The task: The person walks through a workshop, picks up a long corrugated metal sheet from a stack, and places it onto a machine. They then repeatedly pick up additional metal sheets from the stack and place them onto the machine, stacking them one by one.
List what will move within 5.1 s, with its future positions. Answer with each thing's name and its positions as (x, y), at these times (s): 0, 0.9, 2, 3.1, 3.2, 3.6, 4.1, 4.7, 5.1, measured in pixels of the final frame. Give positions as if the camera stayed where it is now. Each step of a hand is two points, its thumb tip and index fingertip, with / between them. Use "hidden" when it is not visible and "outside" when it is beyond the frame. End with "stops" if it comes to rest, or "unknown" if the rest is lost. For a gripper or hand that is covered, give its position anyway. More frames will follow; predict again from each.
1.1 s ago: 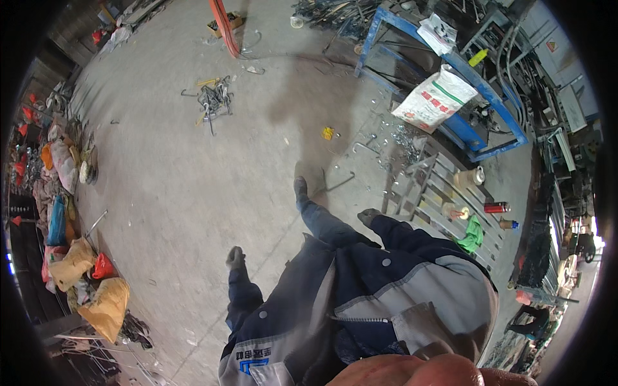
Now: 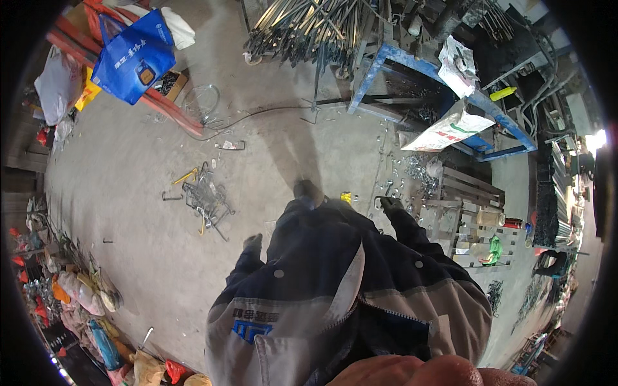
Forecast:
left hand: (261, 232)/(260, 236) (237, 200)/(239, 204) (186, 242)/(193, 245) (103, 212)/(106, 214) (101, 200)/(104, 204) (86, 160)/(88, 162) (92, 99)/(92, 103) (132, 40)/(133, 43) (166, 14)/(165, 17)
right hand: (379, 199)/(380, 203) (350, 154)/(353, 159) (201, 134)/(206, 136) (124, 148)/(130, 147) (115, 140)/(120, 139) (101, 114)/(103, 115) (130, 95)/(131, 99) (152, 42)/(155, 43) (172, 42)/(171, 47)

